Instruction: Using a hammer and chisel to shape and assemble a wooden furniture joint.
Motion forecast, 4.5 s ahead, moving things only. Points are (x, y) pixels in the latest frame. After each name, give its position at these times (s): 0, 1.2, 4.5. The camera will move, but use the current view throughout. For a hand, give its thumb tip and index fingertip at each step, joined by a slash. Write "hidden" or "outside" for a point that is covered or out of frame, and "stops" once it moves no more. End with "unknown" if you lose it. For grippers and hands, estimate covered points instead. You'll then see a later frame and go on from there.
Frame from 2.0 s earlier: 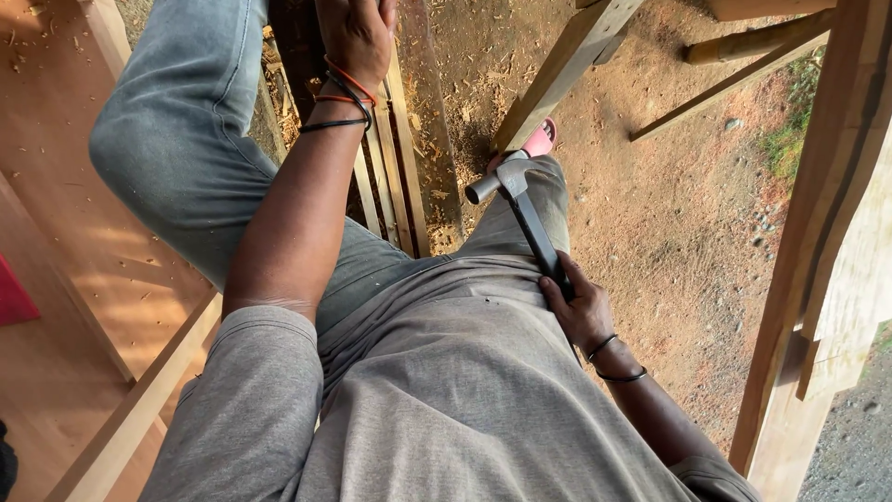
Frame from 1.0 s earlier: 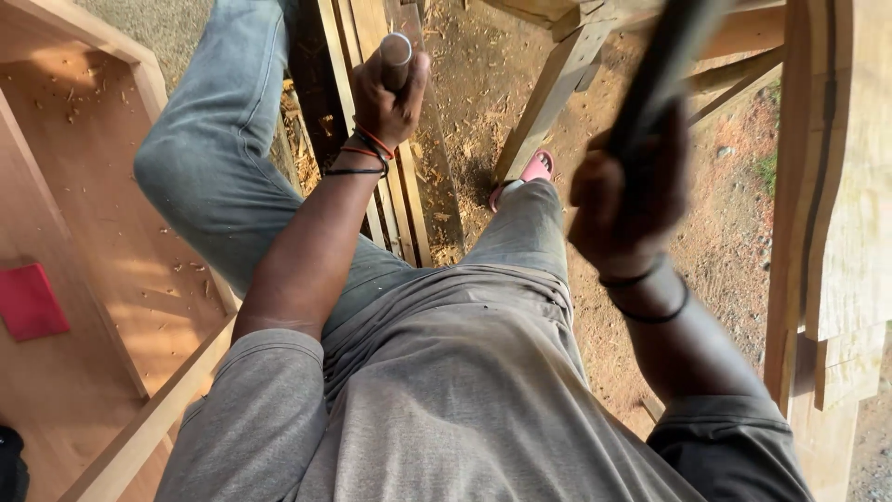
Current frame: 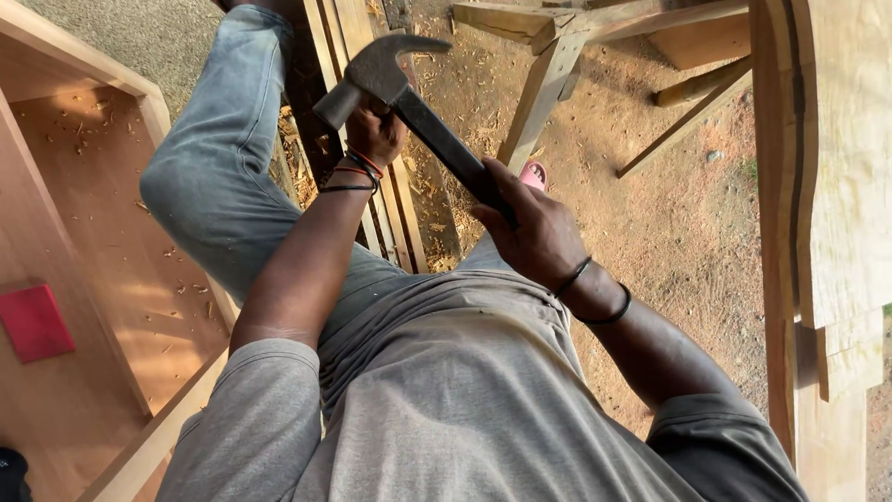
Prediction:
claw hammer with black handle: (435, 135) (425, 127) (584, 96)
wooden-handled chisel: (379, 109) (373, 110) (375, 87)
left hand: (406, 100)/(408, 89) (405, 96)/(404, 90) (399, 71)/(393, 93)
right hand: (477, 216)/(491, 159) (466, 212)/(474, 150) (593, 161)/(608, 110)

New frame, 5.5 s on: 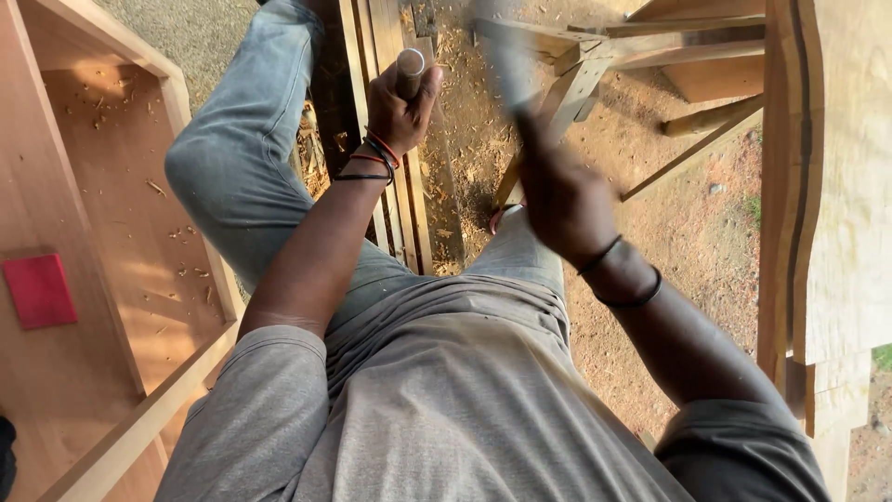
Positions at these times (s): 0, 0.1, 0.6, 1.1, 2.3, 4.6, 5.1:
claw hammer with black handle: (516, 84) (451, 113) (607, 66) (596, 70) (531, 225) (528, 242) (531, 240)
wooden-handled chisel: (408, 78) (402, 97) (408, 82) (405, 89) (405, 170) hidden hidden
left hand: (433, 80)/(432, 85) (429, 91)/(427, 82) (439, 76)/(430, 91) (437, 81)/(424, 94) (437, 133)/(412, 155) unknown
right hand: (534, 163)/(531, 111) (500, 198)/(497, 137) (547, 148)/(565, 89) (576, 150)/(629, 88) (538, 292)/(551, 252) (542, 303)/(552, 266) (543, 301)/(554, 264)

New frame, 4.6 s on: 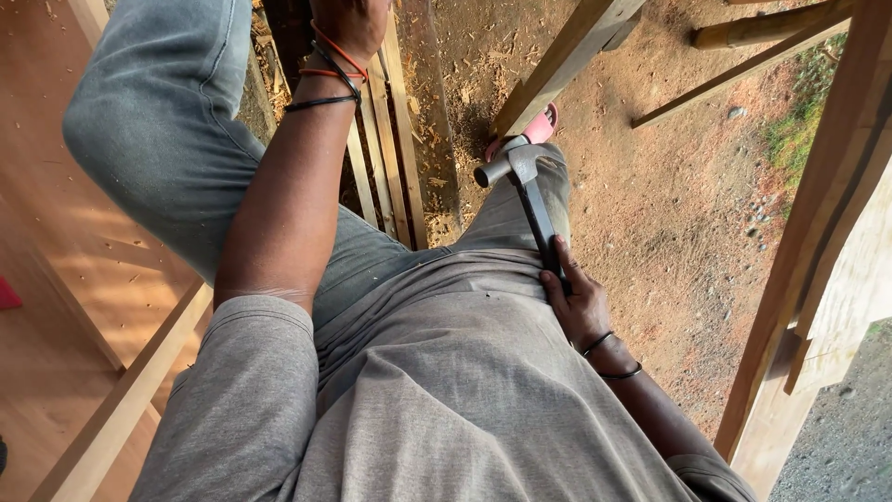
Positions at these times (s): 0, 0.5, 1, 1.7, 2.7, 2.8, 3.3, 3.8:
claw hammer with black handle: (534, 206) (538, 205) (549, 173) (478, 86) (613, 80) (464, 88) (459, 93) (513, 161)
wooden-handled chisel: hidden hidden outside (398, 23) (401, 32) (398, 35) (394, 44) outside
right hand: (542, 276)/(558, 236) (543, 274)/(560, 234) (559, 242)/(576, 200) (515, 206)/(536, 133) (541, 198)/(608, 163) (509, 194)/(542, 137) (493, 205)/(518, 143) (522, 257)/(557, 208)

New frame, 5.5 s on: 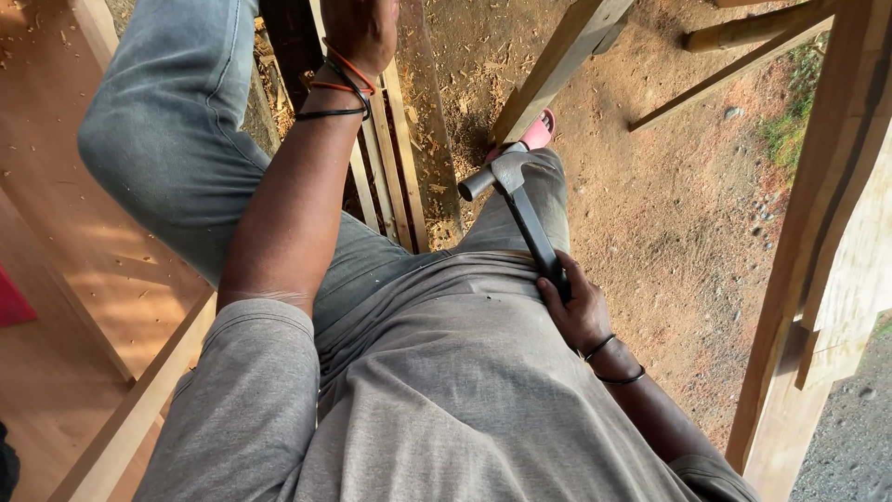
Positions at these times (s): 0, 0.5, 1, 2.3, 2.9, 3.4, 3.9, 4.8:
claw hammer with black handle: (525, 216) (525, 212) (556, 102) (448, 52) (449, 70) (444, 79) (477, 128) (532, 222)
wooden-handled chisel: hidden hidden hidden (367, 5) (377, 20) (380, 33) (394, 121) outside
right hand: (540, 283)/(557, 252) (540, 281)/(556, 249) (560, 206)/(585, 170) (498, 175)/(521, 103) (489, 184)/(508, 118) (486, 177)/(514, 110) (499, 220)/(518, 167) (544, 286)/(561, 256)

